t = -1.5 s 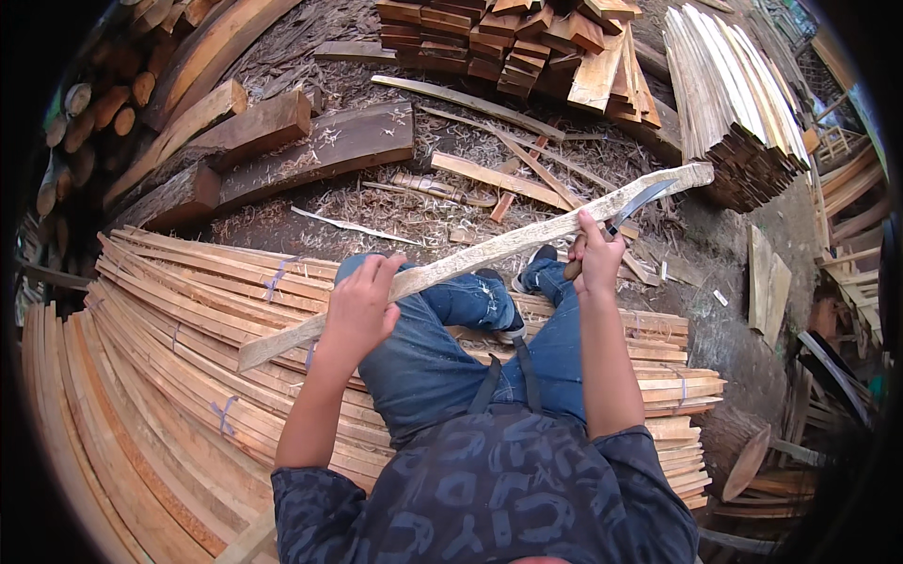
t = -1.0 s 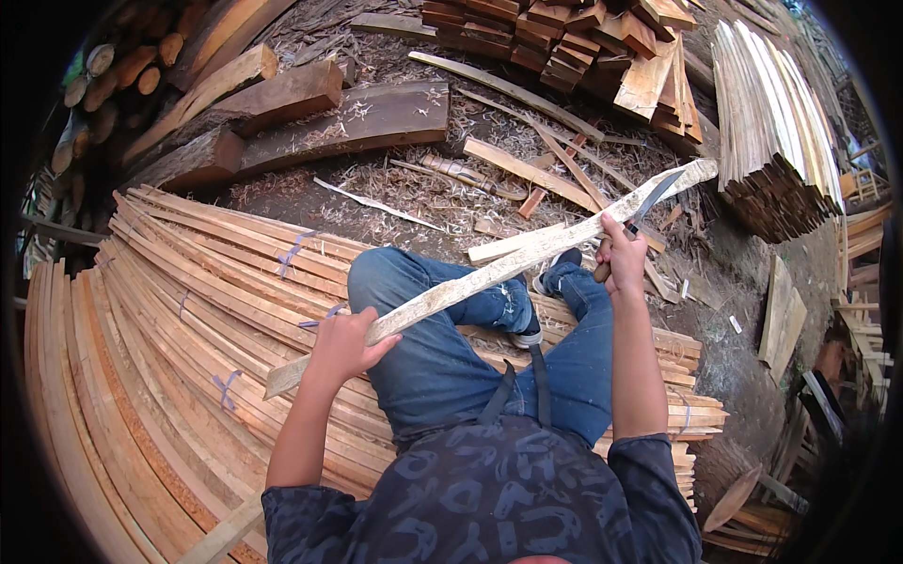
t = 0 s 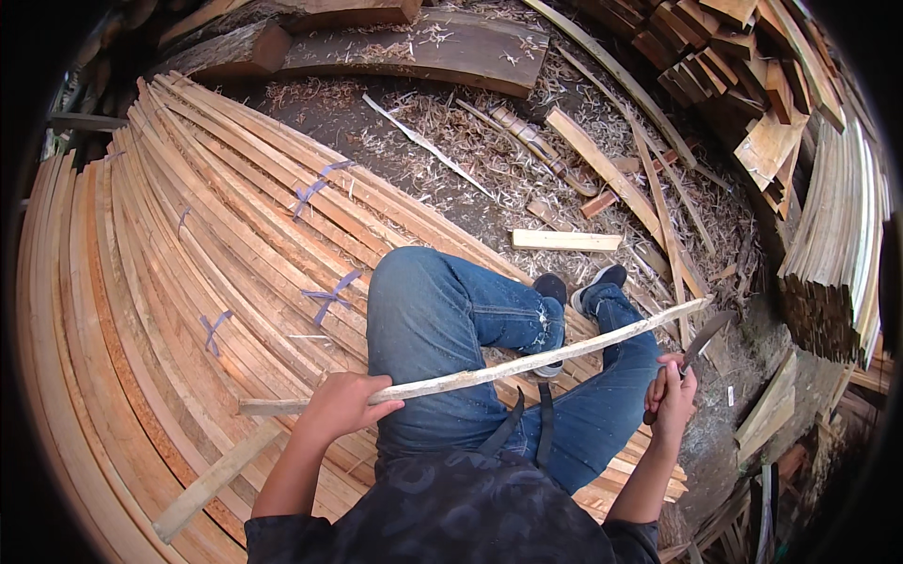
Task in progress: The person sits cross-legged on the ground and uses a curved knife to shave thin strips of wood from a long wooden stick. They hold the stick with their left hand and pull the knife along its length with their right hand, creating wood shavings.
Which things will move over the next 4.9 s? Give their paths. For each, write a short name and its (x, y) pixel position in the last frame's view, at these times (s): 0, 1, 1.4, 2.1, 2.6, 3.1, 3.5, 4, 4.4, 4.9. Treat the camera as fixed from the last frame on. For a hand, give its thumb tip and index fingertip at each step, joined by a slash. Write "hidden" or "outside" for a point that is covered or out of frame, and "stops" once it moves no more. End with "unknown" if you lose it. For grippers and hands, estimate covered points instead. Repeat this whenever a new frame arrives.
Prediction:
long pale wooden stick: (491, 374) (469, 312) (460, 305) (440, 296) (447, 293) (467, 299) (461, 298) (463, 309) (472, 319) (480, 321)
curved knife: (686, 361) (497, 349) (479, 322) (458, 304) (455, 333) (484, 333) (508, 315) (548, 306) (515, 325) (557, 318)
left hand: (402, 403)/(381, 395) (390, 409)/(386, 411) (393, 403)/(389, 408) stops
right hand: (676, 359)/(663, 360) (482, 361)/(526, 377) (468, 335)/(521, 347) (452, 319)/(501, 319) (454, 369)/(477, 365) (500, 353)/(523, 346) (507, 344)/(526, 342) (558, 316)/(532, 330) (522, 349)/(513, 365) (562, 333)/(548, 349)

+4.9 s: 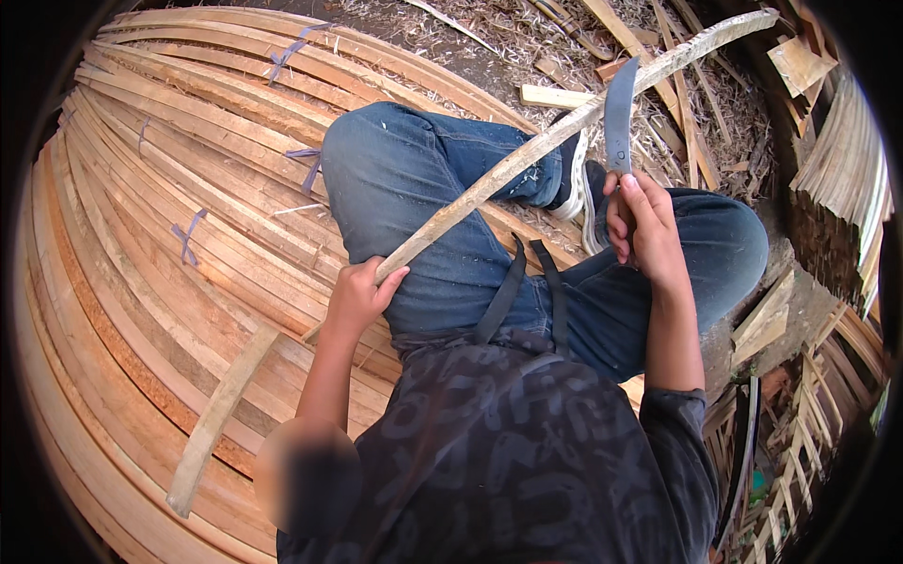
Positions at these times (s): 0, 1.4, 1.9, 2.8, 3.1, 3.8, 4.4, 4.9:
long pale wooden stick: (511, 166) (499, 163) (501, 168) (495, 165) (499, 164) (502, 173) (499, 154) (501, 150)
curved knife: (619, 155) (555, 184) (549, 164) (565, 153) (570, 142) (553, 160) (586, 133) (615, 87)
left hand: (405, 269)/(386, 276) (421, 281)/(396, 279) (429, 274)/(402, 275) (436, 266)/(410, 270) (438, 261)/(412, 267) (441, 261)/(416, 268) (436, 258)/(414, 267) (433, 259)/(412, 269)
right hand: (628, 173)/(608, 193) (558, 203)/(589, 222) (549, 180)/(587, 200) (563, 174)/(602, 192) (561, 164)/(598, 186) (554, 178)/(594, 190) (587, 152)/(612, 179) (616, 100)/(639, 136)

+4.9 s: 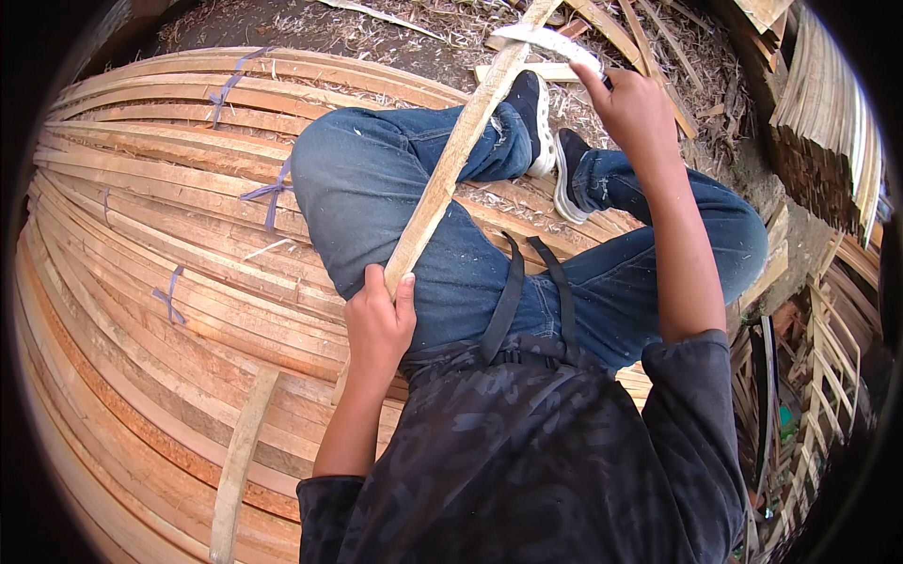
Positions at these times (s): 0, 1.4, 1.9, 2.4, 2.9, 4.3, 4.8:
long pale wooden stick: (460, 144) (455, 125) (473, 113) (484, 113) (465, 105) (465, 144) (477, 121)
curved knife: (573, 54) (541, 110) (524, 122) (575, 72) (551, 103) (532, 95) (565, 74)
right hand: (576, 67)/(608, 102) (549, 125)/(585, 144) (527, 139)/(568, 151) (583, 80)/(612, 112) (553, 118)/(590, 135) (530, 108)/(564, 132) (565, 88)/(595, 121)

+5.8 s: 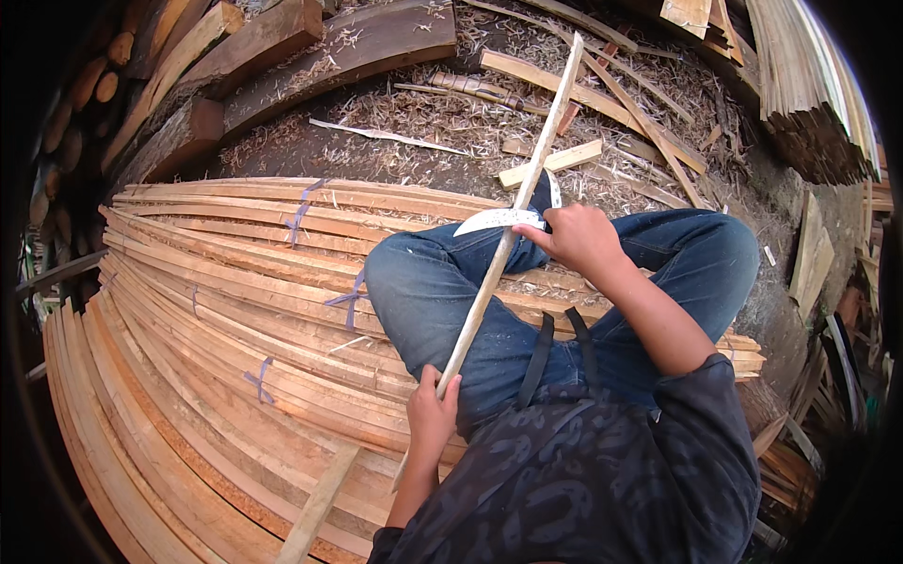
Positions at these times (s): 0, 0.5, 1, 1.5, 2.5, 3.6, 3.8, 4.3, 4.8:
long pale wooden stick: (505, 247) (502, 246) (497, 240) (493, 237) (479, 224) (459, 210) (470, 217) (462, 210) (474, 204)
curved knife: (521, 219) (558, 189) (529, 217) (516, 212) (513, 246) (505, 154) (479, 248) (482, 219) (542, 89)
left hand: (456, 375)/(443, 386) (452, 384)/(438, 388) (454, 379)/(445, 384) (458, 376)/(448, 381) (446, 382)/(441, 382) (440, 365)/(436, 373) stops
right hand: (519, 232)/(561, 237) (555, 198)/(591, 215) (528, 233)/(564, 239) (515, 225)/(555, 225) (510, 261)/(543, 262) (503, 174)/(542, 184) (476, 263)/(519, 250) (481, 231)/(519, 224) (544, 100)/(563, 129)

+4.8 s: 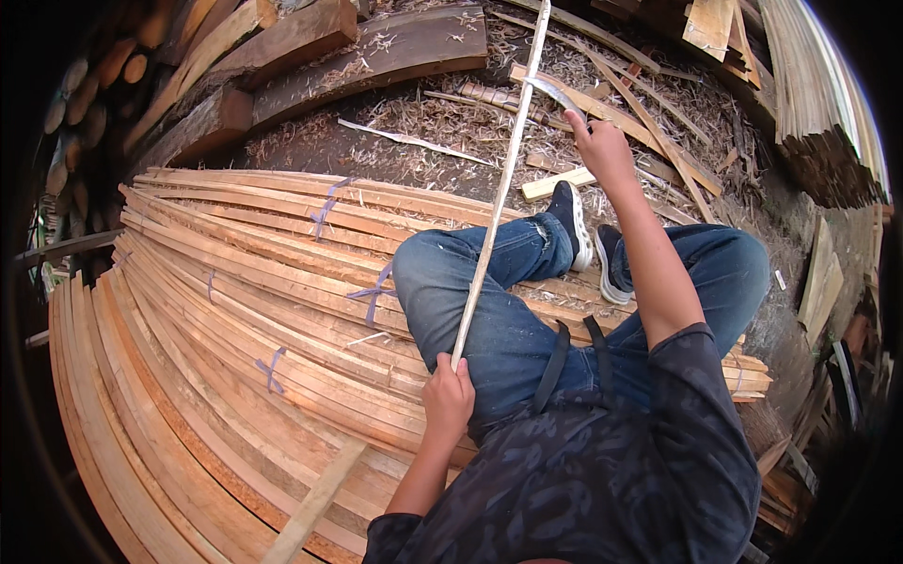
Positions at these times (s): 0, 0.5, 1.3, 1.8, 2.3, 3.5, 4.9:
curved knife: (566, 103) (545, 222) (571, 126) (577, 138) (532, 170) (575, 131) (530, 181)
right hand: (568, 113)/(584, 142) (535, 237)/(548, 251) (579, 150)/(590, 153) (589, 159)/(599, 161) (548, 189)/(555, 187) (592, 153)/(600, 151) (552, 192)/(556, 192)

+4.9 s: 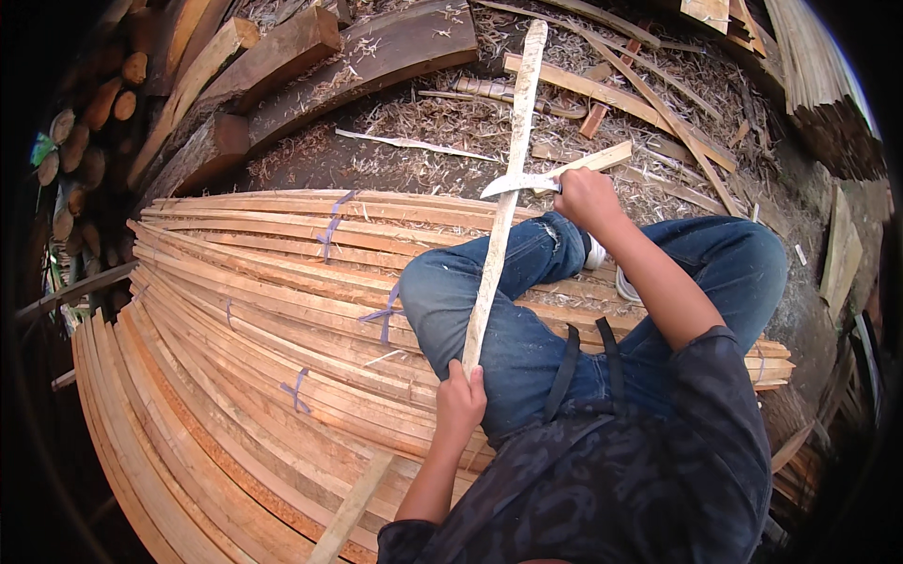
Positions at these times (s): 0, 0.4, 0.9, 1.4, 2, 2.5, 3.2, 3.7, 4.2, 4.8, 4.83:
long pale wooden stick: (501, 228) (496, 229) (495, 217) (482, 227) (501, 233) (503, 230) (499, 222) (496, 220) (508, 250) (555, 255) (562, 254)
curved knife: (539, 182) (514, 213) (579, 174) (523, 195) (533, 171) (533, 215) (549, 219) (579, 138) (566, 178) (638, 216) (641, 215)
left hand: (479, 366)/(466, 374) (475, 365)/(466, 375) (476, 362)/(466, 372) (476, 359)/(468, 371) (484, 357)/(468, 369) (486, 359)/(471, 371) (487, 359)/(471, 370) (484, 357)/(467, 368) (490, 372)/(477, 380) (495, 399)/(503, 403) (501, 398)/(508, 402)
right hand: (563, 193)/(568, 191) (542, 216)/(548, 216) (588, 192)/(599, 197) (541, 200)/(550, 199) (559, 183)/(564, 176) (558, 225)/(566, 222) (567, 230)/(577, 228) (591, 160)/(602, 162) (547, 185)/(546, 204) (640, 237)/(652, 228) (644, 239)/(655, 229)

